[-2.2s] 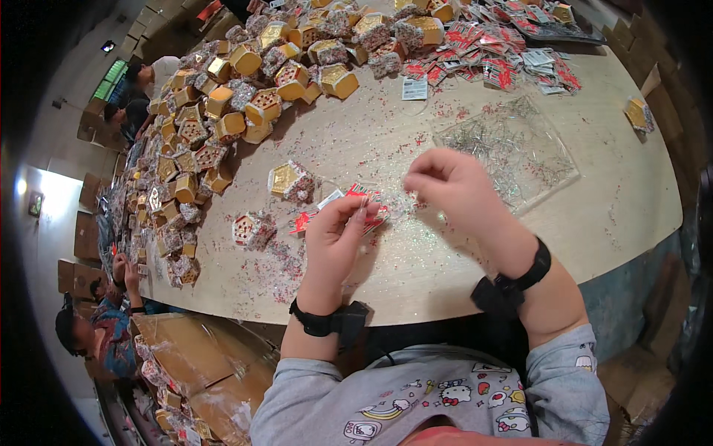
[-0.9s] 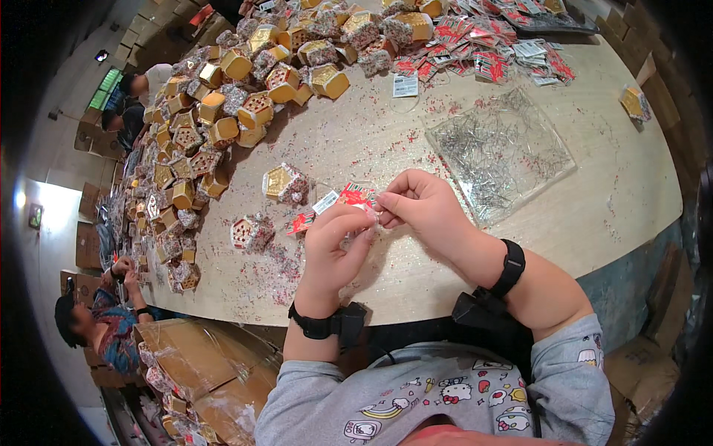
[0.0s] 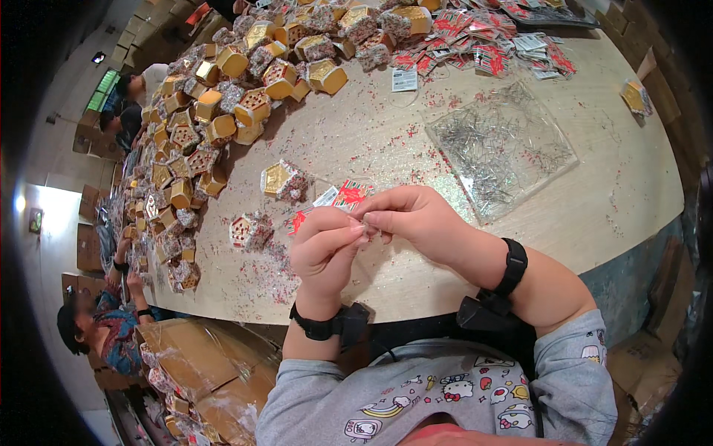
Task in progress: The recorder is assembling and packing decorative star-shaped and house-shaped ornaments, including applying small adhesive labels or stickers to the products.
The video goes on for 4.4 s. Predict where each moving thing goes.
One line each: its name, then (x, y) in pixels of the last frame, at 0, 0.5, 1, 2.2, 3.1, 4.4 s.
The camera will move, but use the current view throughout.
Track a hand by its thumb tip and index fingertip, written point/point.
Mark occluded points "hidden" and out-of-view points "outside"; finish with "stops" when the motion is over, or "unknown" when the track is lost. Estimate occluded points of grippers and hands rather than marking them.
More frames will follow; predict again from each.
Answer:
gold house ornament with sprinkled roof: (252, 107) (252, 107) (252, 107) (251, 118) (331, 213) (332, 218)
red striped hang tag with string: (360, 223) (363, 220) (364, 212) (353, 233) (363, 233) (369, 237)
small metal pin: (363, 220) (365, 231) (358, 238) hidden (361, 218) (365, 221)
left hand: (367, 238)/(360, 229) (364, 232)/(367, 216) (357, 237)/(357, 230) (245, 138)/(230, 115) (325, 229)/(302, 208) (315, 235)/(302, 215)
right hand: (366, 217)/(354, 215) (369, 233)/(364, 239) (362, 237)/(354, 237) (360, 227)/(355, 227) (376, 223)/(371, 221) (379, 225)/(372, 224)

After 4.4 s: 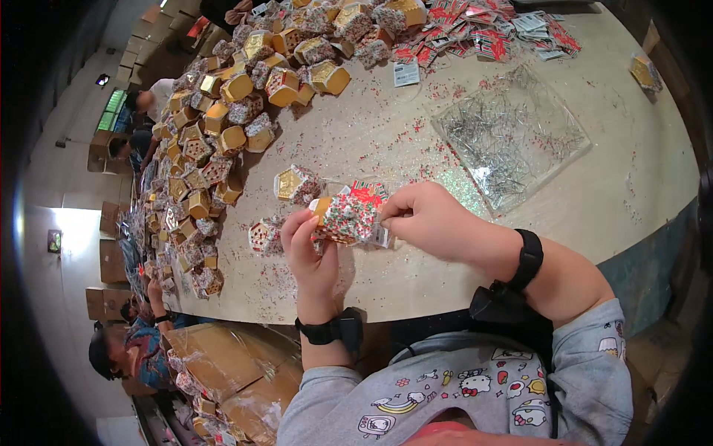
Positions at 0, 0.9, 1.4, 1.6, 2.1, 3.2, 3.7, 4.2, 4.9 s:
gold house ornament with sprinkled roof: (344, 219) (346, 215) (353, 218) (337, 217) (340, 218) (283, 225) stops
red striped hang tag with string: hidden hidden hidden hidden hidden (349, 203) (322, 216) (327, 220) (336, 220)
left hand: (331, 235)/(315, 218) (329, 236)/(314, 217) (329, 237)/(318, 221) (333, 234)/(307, 215) (335, 236)/(305, 215) (352, 213)/(344, 185) (333, 228)/(313, 208) (341, 231)/(310, 200) (349, 238)/(318, 204)
right hand: (390, 223)/(384, 223) (394, 220)/(386, 217) (389, 224)/(387, 218) (380, 228)/(375, 221) (379, 219)/(379, 214) (480, 130)/(477, 128) (486, 138)/(489, 124) (487, 99)/(490, 97) (467, 102)/(468, 103)

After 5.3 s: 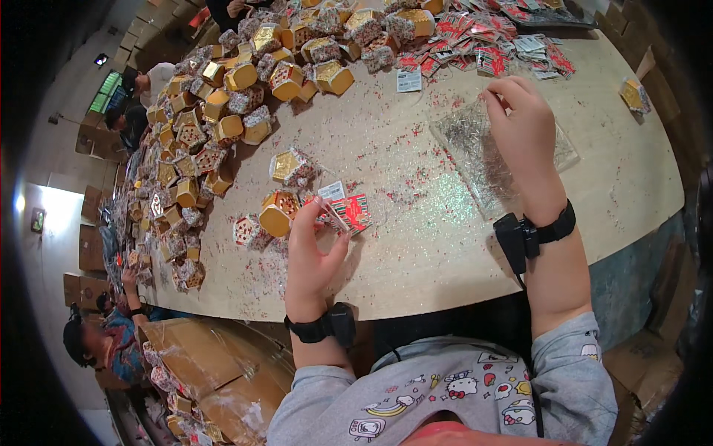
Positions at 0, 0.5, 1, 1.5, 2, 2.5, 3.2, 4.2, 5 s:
red striped hang tag with string: (332, 215) (340, 215) (353, 222) (358, 219) (359, 222) (354, 224) (355, 227) (361, 244) (361, 231)
small metal pin: (481, 95) (499, 76) (365, 221) (377, 205) (369, 221) (361, 228) (360, 237) (361, 241) hidden
left hand: (341, 236)/(316, 197) (351, 236)/(326, 199) (361, 245)/(350, 204) (362, 243)/(349, 203) (357, 242)/(355, 226) (356, 250)/(353, 245) (360, 255)/(357, 247) (356, 246)/(349, 242) (300, 79)/(268, 81)
right hand: (492, 94)/(492, 91) (503, 87)/(506, 83) (374, 224)/(376, 218) (380, 208)/(383, 206) (371, 225)/(373, 225) (365, 226)/(362, 228) (366, 240)/(354, 241) (365, 243)/(354, 244) (371, 241)/(362, 237)

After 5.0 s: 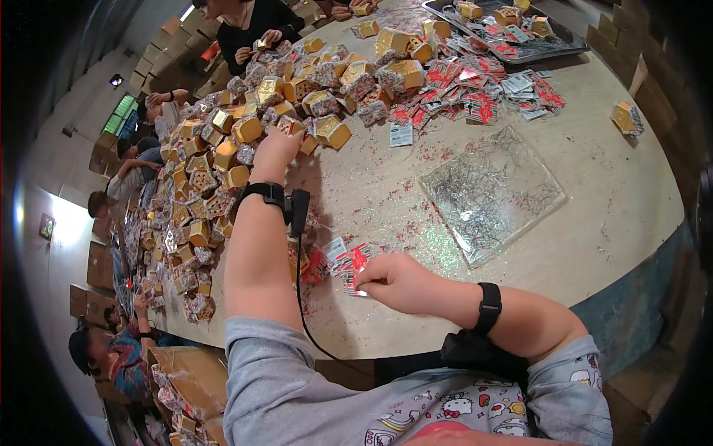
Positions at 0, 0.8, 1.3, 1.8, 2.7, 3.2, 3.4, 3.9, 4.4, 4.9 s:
gold house ornament with sprinkled roof: (291, 129) (317, 287) (327, 296) (330, 296) (333, 296) (328, 299) (332, 301) (303, 301) (277, 301) (277, 301)
red striped hang tag with string: (355, 281) (354, 275) (354, 271) (355, 269) (351, 266) (352, 268) (350, 269) (344, 280) hidden hidden
left hand: (301, 133)/(273, 133) (314, 304)/(300, 278) (334, 308)/(307, 293) (332, 308)/(309, 294) (331, 312)/(311, 301) (332, 312)/(306, 299) (333, 314)/(309, 303) (302, 315)/(283, 302) (347, 296)/(339, 264) (348, 274)/(333, 242)
right hand: (364, 290)/(356, 286) (368, 279)/(359, 276) (369, 288)/(361, 285) (370, 288)/(362, 286) (367, 292)/(365, 290) (364, 303)/(356, 294) (365, 304)/(357, 295) (377, 259)/(380, 248) (452, 195)/(454, 192) (459, 197)/(457, 193)

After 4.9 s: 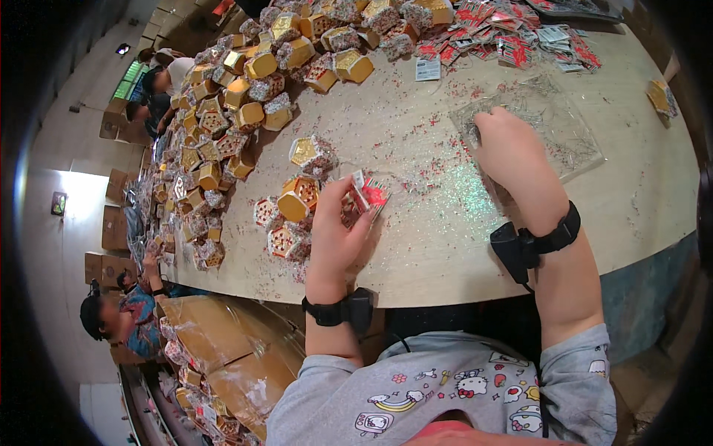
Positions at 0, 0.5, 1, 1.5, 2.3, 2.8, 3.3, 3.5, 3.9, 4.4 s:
red striped hang tag with string: (358, 195) (341, 211) (345, 217) (353, 221) (369, 218) (371, 232) (371, 218) (372, 217) (365, 215) (366, 205)
small metal pin: hidden hidden (467, 105) (373, 220) (378, 221) (381, 231) (379, 236) (379, 234) (374, 222) (376, 224)
left hand: (365, 213)/(350, 178) (342, 205)/(339, 188) (330, 204)/(326, 200) (363, 222)/(357, 208) (369, 224)/(363, 213) (368, 239)/(372, 222) (378, 260)/(370, 235) (372, 243)/(363, 235) (368, 235)/(357, 231) (375, 239)/(365, 235)
right hand: (489, 138)/(487, 134) (484, 124)/(483, 123) (476, 105)/(477, 104) (380, 222)/(380, 225) (381, 218)/(380, 231) (384, 234)/(385, 237) (381, 237)/(384, 257) (382, 237)/(384, 251) (378, 222)/(377, 220) (380, 224)/(369, 223)

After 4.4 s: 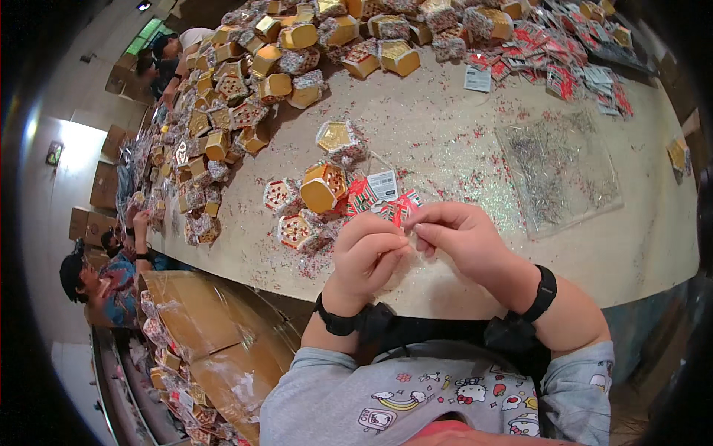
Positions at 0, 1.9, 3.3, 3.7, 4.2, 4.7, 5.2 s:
gold house ornament with sprinkled roof: (247, 114) (250, 113) (371, 233) (372, 231) (372, 236) (366, 232) (369, 237)
red striped hang tag with string: (405, 209) (398, 224) (407, 213) stops
left hand: (409, 246)/(401, 241) (248, 136)/(234, 110) (383, 254)/(341, 222) (384, 253)/(342, 222) (383, 254)/(347, 232) (381, 252)/(336, 221) (378, 253)/(339, 225)
right hand: (416, 230)/(404, 227) (410, 246)/(406, 243) (420, 248)/(413, 239) (418, 248)/(412, 238) (422, 248)/(413, 239) (410, 253)/(403, 242) (408, 257)/(406, 248)

